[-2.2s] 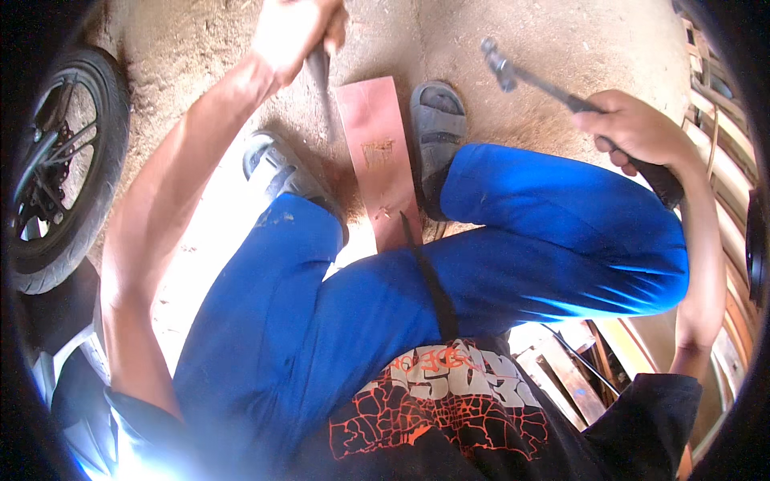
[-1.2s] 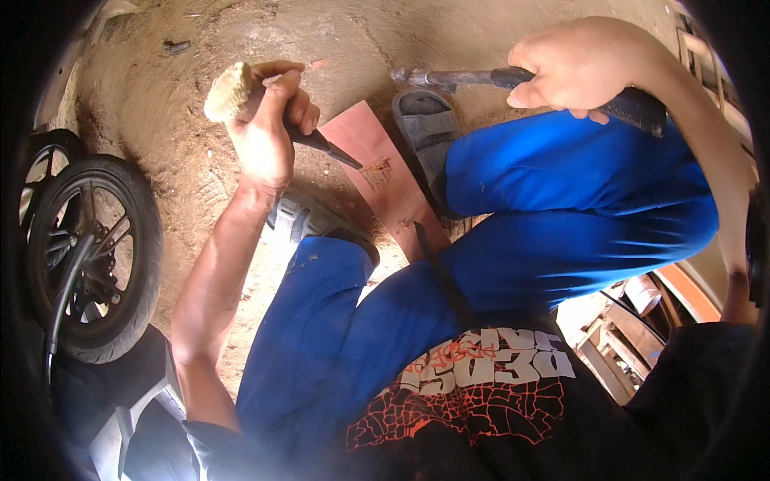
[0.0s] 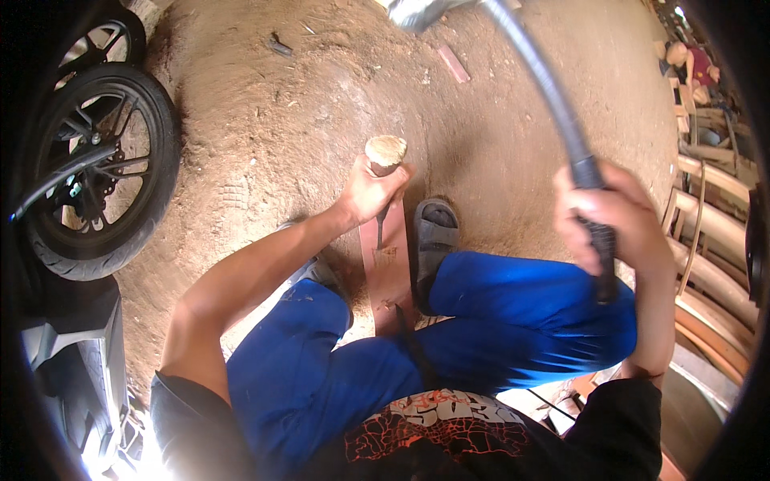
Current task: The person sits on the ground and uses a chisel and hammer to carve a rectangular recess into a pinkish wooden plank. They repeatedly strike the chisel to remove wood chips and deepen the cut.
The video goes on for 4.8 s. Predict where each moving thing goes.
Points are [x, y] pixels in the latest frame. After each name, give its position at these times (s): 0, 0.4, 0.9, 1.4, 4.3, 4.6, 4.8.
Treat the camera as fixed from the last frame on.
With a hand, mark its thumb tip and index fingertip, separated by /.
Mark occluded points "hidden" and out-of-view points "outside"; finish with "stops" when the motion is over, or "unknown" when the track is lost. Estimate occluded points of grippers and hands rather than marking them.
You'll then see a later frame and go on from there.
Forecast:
wood-handled chisel: [383, 192] [406, 194] [396, 193] [400, 188] [398, 196] [353, 202] [331, 174]
black-handled hammer: [575, 147] [641, 111] [621, 93] [589, 106] hidden [568, 160] [545, 197]
left hand: [413, 168]/[407, 170] [429, 161]/[425, 161] [427, 154]/[420, 163] [426, 151]/[419, 170] [423, 135]/[416, 147] [380, 117]/[363, 125] [354, 111]/[333, 127]
right hand: [567, 191]/[562, 200] [637, 102]/[618, 145] [610, 90]/[599, 128] [549, 87]/[547, 129] unknown

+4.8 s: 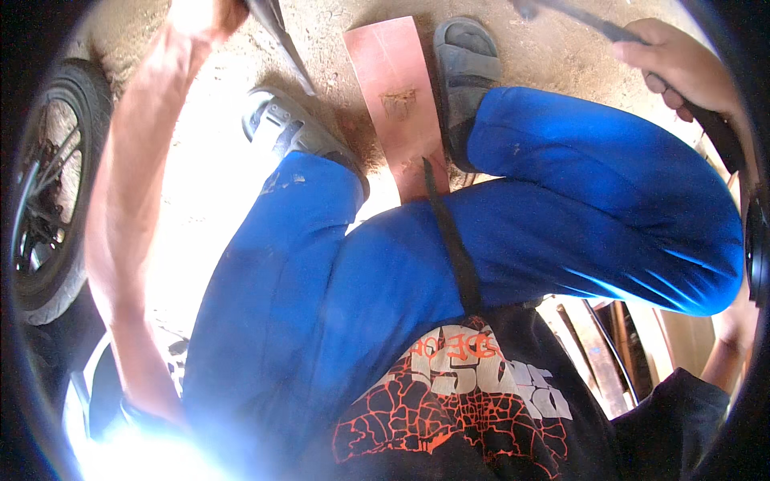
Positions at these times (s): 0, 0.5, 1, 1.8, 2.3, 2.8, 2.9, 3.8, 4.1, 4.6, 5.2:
wood-handled chisel: [262, 12] [369, 25] [337, 83] [331, 149] [341, 116] [358, 37] [367, 40] [371, 24] [374, 26] [376, 23] [363, 14]
black-handled hammer: [623, 38] [603, 56] [600, 76] [582, 71] [580, 63] [594, 62] [587, 58] [575, 55] [579, 62] [575, 55] [599, 14]
left hand: outside outside [364, 119]/[359, 83] [372, 166]/[383, 93] [364, 136]/[376, 103] outside outside outside outside outside outside
right hand: [620, 48]/[631, 54] [600, 72]/[645, 116] [606, 99]/[643, 135] [593, 92]/[627, 120] [592, 86]/[629, 116] [604, 87]/[652, 128] [602, 85]/[653, 124] [590, 72]/[616, 81] [593, 81]/[619, 90] [587, 77]/[612, 83] [609, 34]/[622, 50]

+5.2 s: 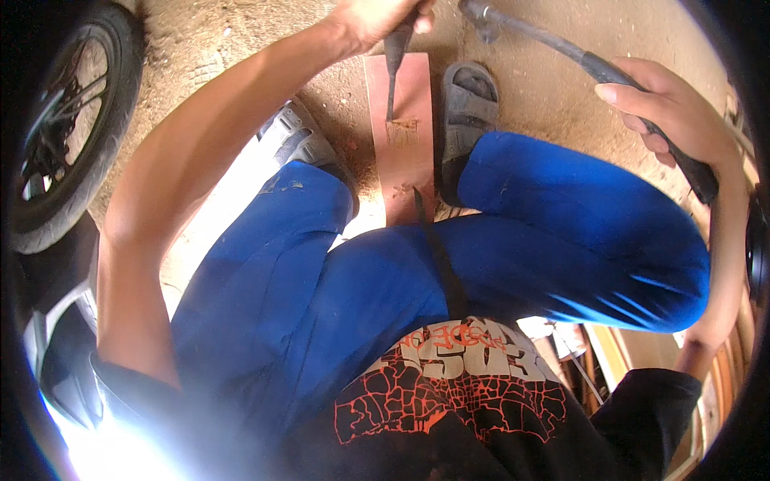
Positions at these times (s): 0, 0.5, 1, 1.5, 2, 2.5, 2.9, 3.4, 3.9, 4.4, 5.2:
wood-handled chisel: [397, 41] [413, 35] [422, 35] [409, 40] [422, 34] [423, 31] [421, 32] [392, 34] [395, 39] [420, 35] outside
black-handled hammer: [596, 67] hidden hidden outside outside hidden hidden hidden outside outside outside
left hand: outside outside/[451, 2] outside outside outside outside outside/[445, 2] outside outside/[416, 1] outside outside

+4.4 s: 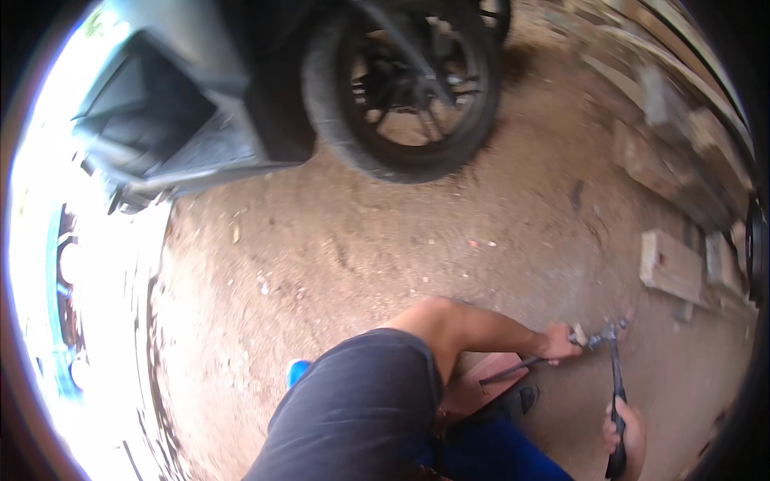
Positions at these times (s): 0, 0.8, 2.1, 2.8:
wood-handled chisel: [537, 358] [556, 332] [445, 363] [469, 332]
black-handled hammer: [618, 394] [617, 399] [567, 414] [565, 413]
left hand: [579, 352]/[572, 351] [604, 332]/[587, 331] [444, 397]/[469, 385] [475, 366]/[511, 370]
right hand: [621, 399]/[613, 414] [613, 407]/[607, 418] [561, 414]/[555, 425] [561, 414]/[555, 426]

